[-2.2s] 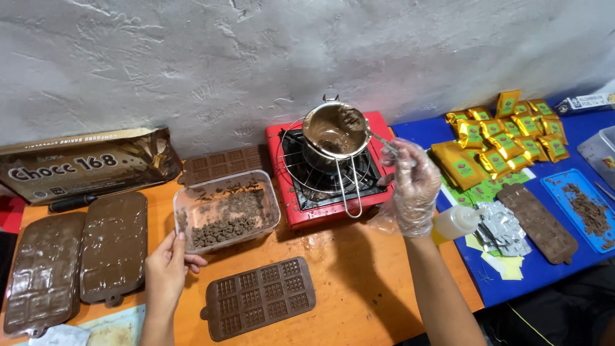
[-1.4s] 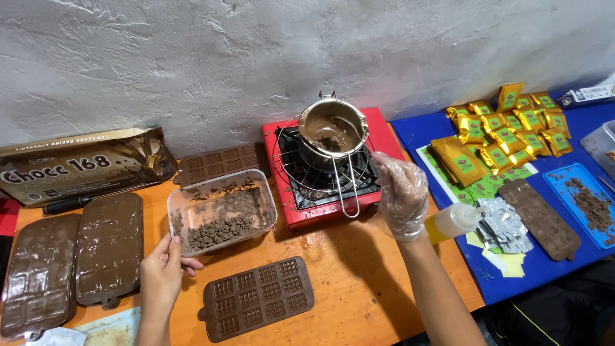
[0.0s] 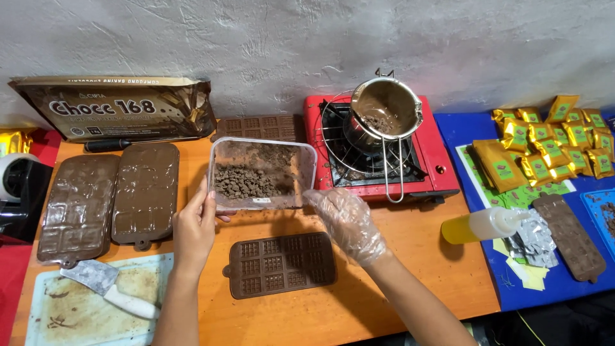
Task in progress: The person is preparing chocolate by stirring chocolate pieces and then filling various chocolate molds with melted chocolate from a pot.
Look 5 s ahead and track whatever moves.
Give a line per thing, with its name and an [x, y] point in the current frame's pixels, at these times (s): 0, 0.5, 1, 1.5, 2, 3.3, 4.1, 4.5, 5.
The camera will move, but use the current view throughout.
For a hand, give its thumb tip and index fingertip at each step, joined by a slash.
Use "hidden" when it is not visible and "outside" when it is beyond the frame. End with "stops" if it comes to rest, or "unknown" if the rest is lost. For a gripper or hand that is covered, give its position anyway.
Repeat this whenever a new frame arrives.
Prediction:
metal spoon: [293, 181] [287, 195] [284, 198] [338, 165] [407, 124] [278, 195] [287, 182] stops
squeeze bottle of yellow oil: [478, 226] [478, 226] [478, 226] [478, 226] [478, 226] [478, 226] [478, 226] [478, 224] [416, 227]
right hand: [315, 207]/[310, 198] [307, 198]/[296, 199] [320, 198]/[309, 197] [397, 192]/[382, 193] [436, 136]/[437, 123] [300, 210]/[292, 200] [492, 235]/[511, 234] [487, 212]/[523, 208] [415, 217]/[448, 211]

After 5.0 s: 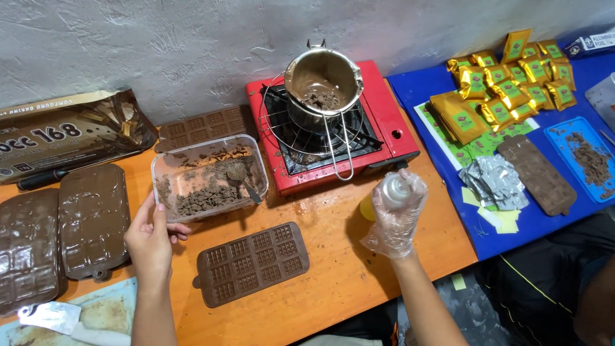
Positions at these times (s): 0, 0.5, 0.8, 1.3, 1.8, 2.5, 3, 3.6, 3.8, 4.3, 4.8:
squeeze bottle of yellow oil: [386, 196] [385, 199] [384, 199] [383, 197] [407, 168] [388, 84] [375, 69] [371, 70] [365, 75] [372, 69] [367, 73]
right hand: [372, 189]/[402, 177] [370, 185]/[395, 175] [371, 190]/[399, 175] [357, 203]/[401, 171] [381, 186]/[418, 138] [407, 112]/[370, 64] [392, 95]/[355, 33] [387, 96]/[355, 38] [385, 100]/[346, 44] [387, 94]/[348, 26] [381, 100]/[351, 36]

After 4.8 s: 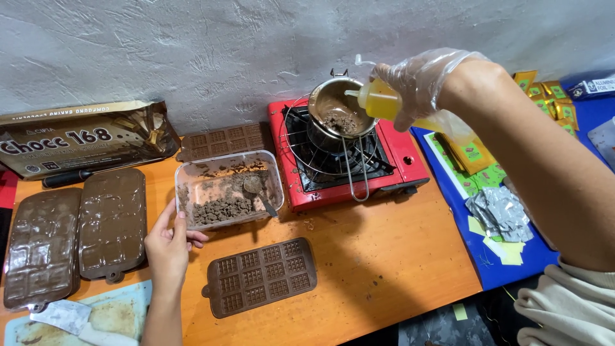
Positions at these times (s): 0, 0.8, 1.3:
squeeze bottle of yellow oil: [384, 100] [413, 101] [426, 150]
right hand: [401, 127]/[375, 68] [384, 118]/[418, 38] [400, 160]/[466, 90]

